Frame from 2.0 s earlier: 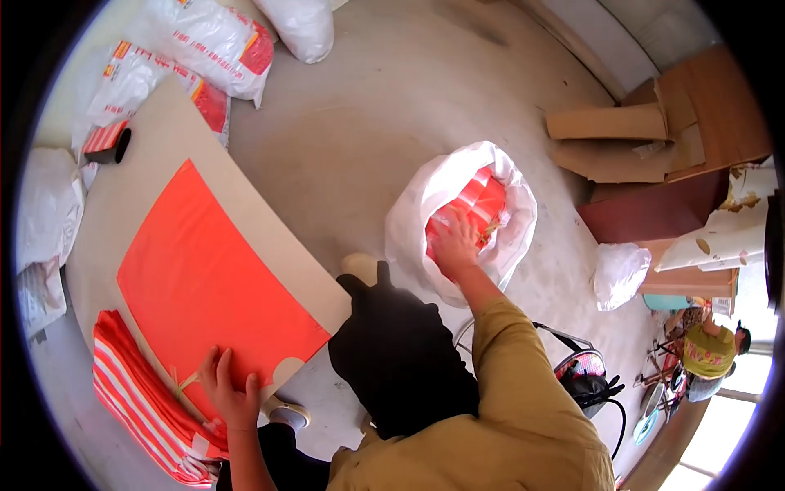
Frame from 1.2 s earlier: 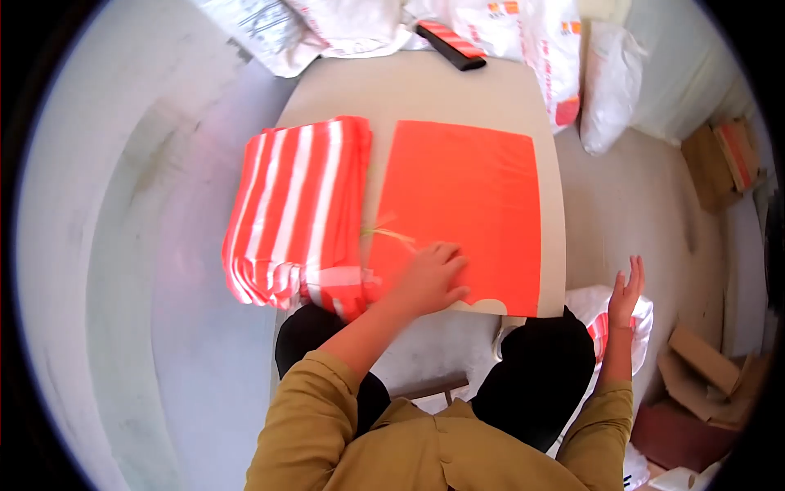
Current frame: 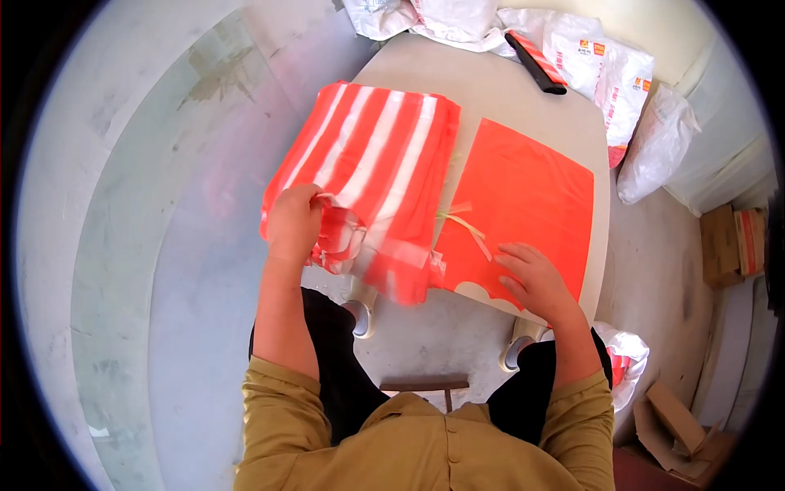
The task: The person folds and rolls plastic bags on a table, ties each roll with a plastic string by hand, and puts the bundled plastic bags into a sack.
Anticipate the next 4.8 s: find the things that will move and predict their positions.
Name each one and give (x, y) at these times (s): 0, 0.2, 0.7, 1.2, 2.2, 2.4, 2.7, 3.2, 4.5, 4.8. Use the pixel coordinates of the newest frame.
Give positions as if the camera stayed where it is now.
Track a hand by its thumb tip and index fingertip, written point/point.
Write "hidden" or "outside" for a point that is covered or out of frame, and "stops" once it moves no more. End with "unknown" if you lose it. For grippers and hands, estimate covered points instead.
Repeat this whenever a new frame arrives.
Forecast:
red and white striped plastic bags: (365, 172) (373, 171) (396, 163) (412, 170) (430, 192) (434, 202) (470, 211) (517, 222) (516, 226) (515, 233)
left hand: (316, 202)/(320, 197) (334, 186)/(337, 179) (403, 221)/(407, 213) (390, 209)/(398, 204) (445, 266)/(458, 254) (460, 283)/(478, 271) (494, 285)/(515, 277) (504, 297)/(520, 293) (525, 315)/(538, 269) (532, 286)/(555, 256)
right hand: (506, 281)/(500, 259) (500, 278)/(494, 256) (494, 224)/(490, 207) (495, 232)/(500, 194) (513, 239)/(511, 219) (521, 248)/(518, 226) (553, 259)/(552, 240) (571, 303)/(572, 276) (583, 312)/(580, 298) (567, 328)/(564, 315)

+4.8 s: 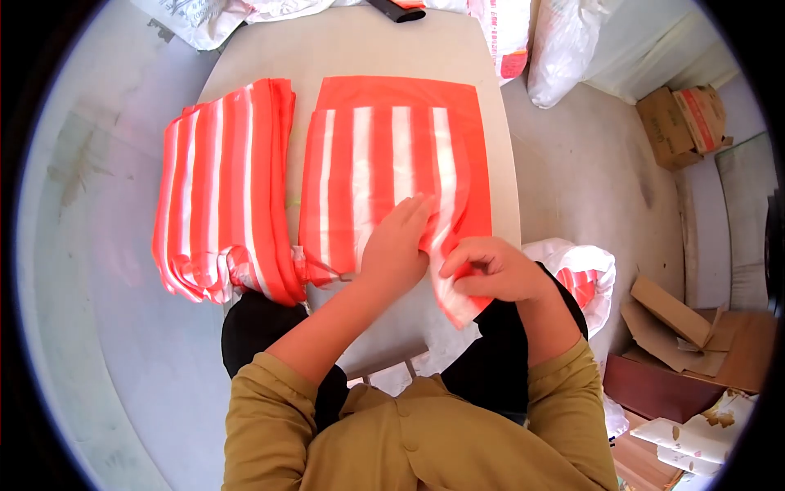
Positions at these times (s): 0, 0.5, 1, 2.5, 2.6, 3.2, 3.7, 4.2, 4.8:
red and white striped plastic bags: (380, 190) (400, 199) (513, 168) (393, 158) (391, 156) (392, 155) (391, 156) (388, 155) (382, 154)
left hand: (416, 245)/(429, 201) (414, 272)/(455, 232) (464, 283)/(486, 250) (398, 205)/(421, 205) (397, 202)/(422, 200) (427, 234)/(449, 256) (376, 232)/(375, 189) (379, 233)/(393, 206) (384, 235)/(383, 191)
right hand: (460, 290)/(446, 277) (478, 194)/(477, 165) (584, 182)/(577, 156) (475, 196)/(476, 174) (476, 193)/(479, 172) (465, 245)/(459, 214) (492, 239)/(483, 217) (448, 201)/(438, 194) (404, 192)/(391, 184)

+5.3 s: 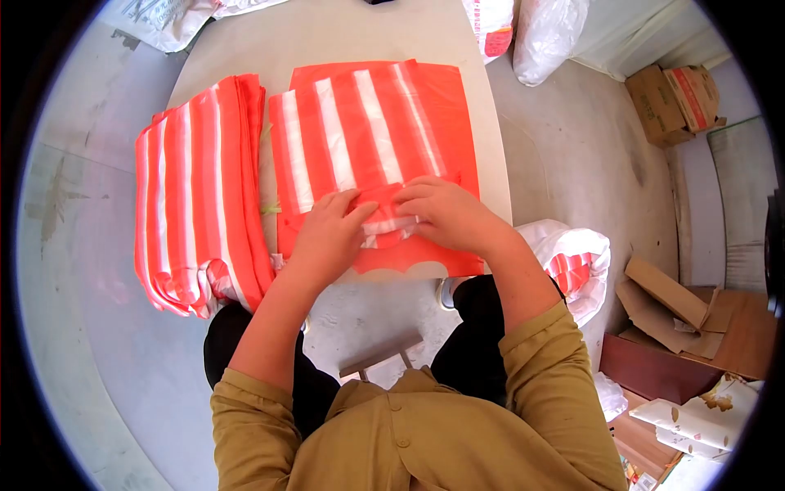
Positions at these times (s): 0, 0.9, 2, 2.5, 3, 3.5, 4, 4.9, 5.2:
red and white striped plastic bags: (361, 150) (358, 146) (392, 180) (388, 179) (386, 182) (392, 180) (401, 209) (398, 204) (397, 199)
left hand: (358, 233)/(371, 202) (366, 251)/(369, 203) (370, 257)/(368, 245) (342, 231)/(331, 204) (336, 233)/(323, 215) (337, 252)/(349, 225) (325, 228)/(323, 217) (339, 252)/(355, 217) (333, 248)/(344, 220)
right hand: (419, 224)/(402, 215) (437, 208)/(425, 197) (464, 227)/(457, 225) (459, 201)/(457, 192) (463, 207)/(464, 193) (464, 226)/(442, 212) (477, 207)/(475, 203) (461, 234)/(435, 209) (479, 226)/(459, 204)

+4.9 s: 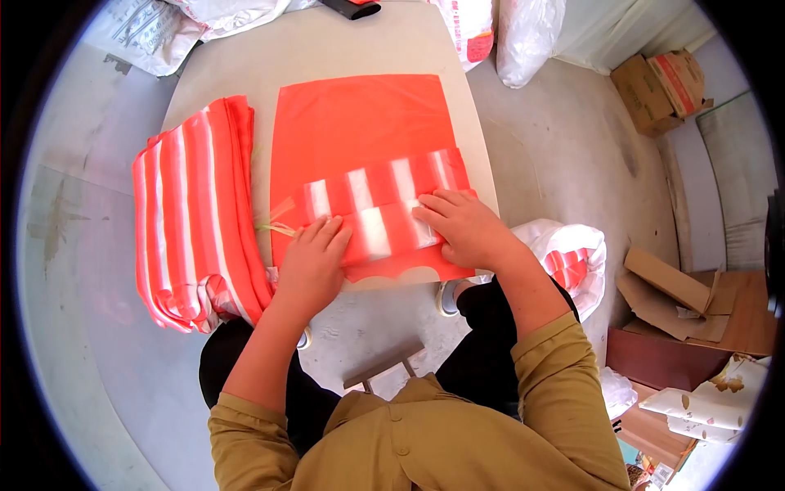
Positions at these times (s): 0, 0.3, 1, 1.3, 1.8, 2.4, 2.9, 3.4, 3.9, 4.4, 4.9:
red and white striped plastic bags: (383, 211) (381, 207) (383, 222) (387, 222) (359, 226) (371, 220) (366, 219) (394, 213) (399, 191) (363, 206) (352, 191)
yellow plastic string: (270, 221) (270, 221) (270, 221) (270, 221) (270, 221) (282, 189) (383, 183) (404, 124) (357, 137) (398, 198) (360, 191)
left hand: (331, 263)/(344, 228) (325, 258)/(333, 231) (271, 225)/(293, 202) (365, 259)/(354, 212) (334, 241)/(328, 213) (288, 198)/(287, 194) (347, 199)/(342, 182) (372, 232)/(380, 204) (375, 213)/(384, 202) (357, 206)/(354, 195) (354, 225)/(363, 208)
right hand: (449, 237)/(421, 214) (466, 229)/(445, 208) (480, 167)/(466, 155) (408, 235)/(399, 189) (426, 224)/(420, 184) (391, 206)/(385, 175) (417, 167)/(411, 173) (493, 127)/(479, 132) (457, 149)/(443, 156) (431, 185)/(441, 201) (362, 197)/(350, 189)

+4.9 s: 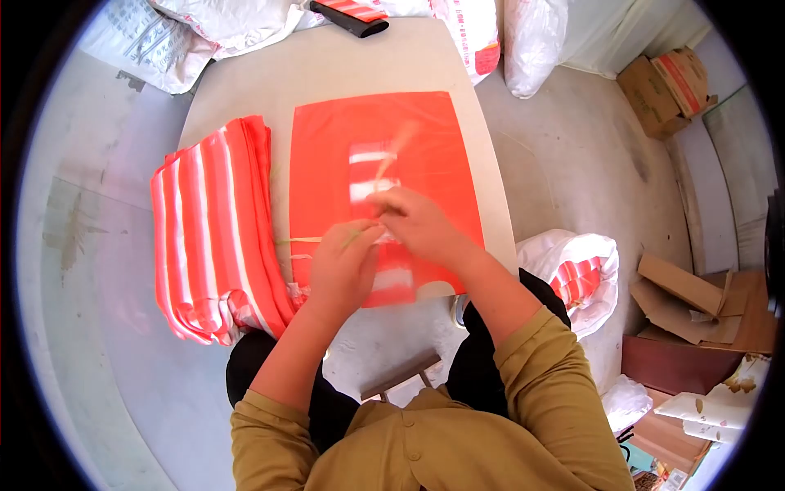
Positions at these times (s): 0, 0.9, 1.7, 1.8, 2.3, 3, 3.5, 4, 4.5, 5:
yellow plastic string: (378, 211) (362, 226) (371, 234) (372, 235) (373, 239) (375, 238) (369, 242) (371, 222) (363, 226) (365, 220)
left hand: (372, 243)/(381, 227) (358, 223)/(357, 230) (368, 237)/(363, 237) (366, 234)/(364, 238) (364, 226)/(366, 238) (366, 231)/(369, 239) (365, 228)/(374, 238) (336, 225)/(332, 224) (343, 231)/(332, 235) (386, 259)/(382, 263)
right hand: (379, 216)/(368, 209) (371, 234)/(367, 211) (381, 237)/(379, 234) (378, 242)/(379, 238) (371, 242)/(381, 238) (394, 235)/(379, 224) (375, 241)/(364, 230) (416, 215)/(417, 218) (381, 205)/(384, 231) (375, 236)/(378, 232)

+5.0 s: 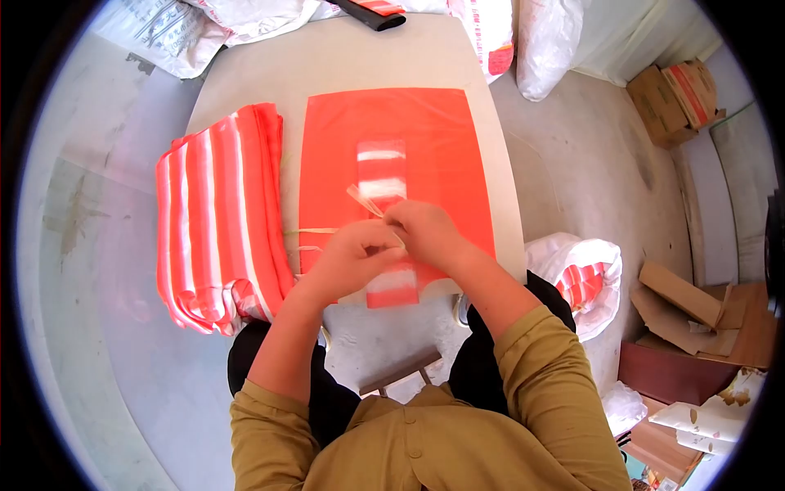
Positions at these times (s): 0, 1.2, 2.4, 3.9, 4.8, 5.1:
red and white striped plastic bags: (384, 211) (384, 211) (384, 211) (591, 248) (565, 295) (570, 289)
yellow plastic string: (380, 214) (390, 203) (390, 228) (507, 246) (556, 296) (560, 290)
left hand: (399, 253)/(395, 257) (382, 225)/(379, 222) (356, 212)/(351, 206) (364, 244)/(354, 207) (367, 264)/(363, 231) (369, 264)/(364, 232)
right hand: (387, 230)/(390, 226) (393, 221)/(387, 215) (409, 240)/(408, 227) (539, 240)/(537, 187) (546, 304)/(563, 304) (537, 305)/(556, 288)

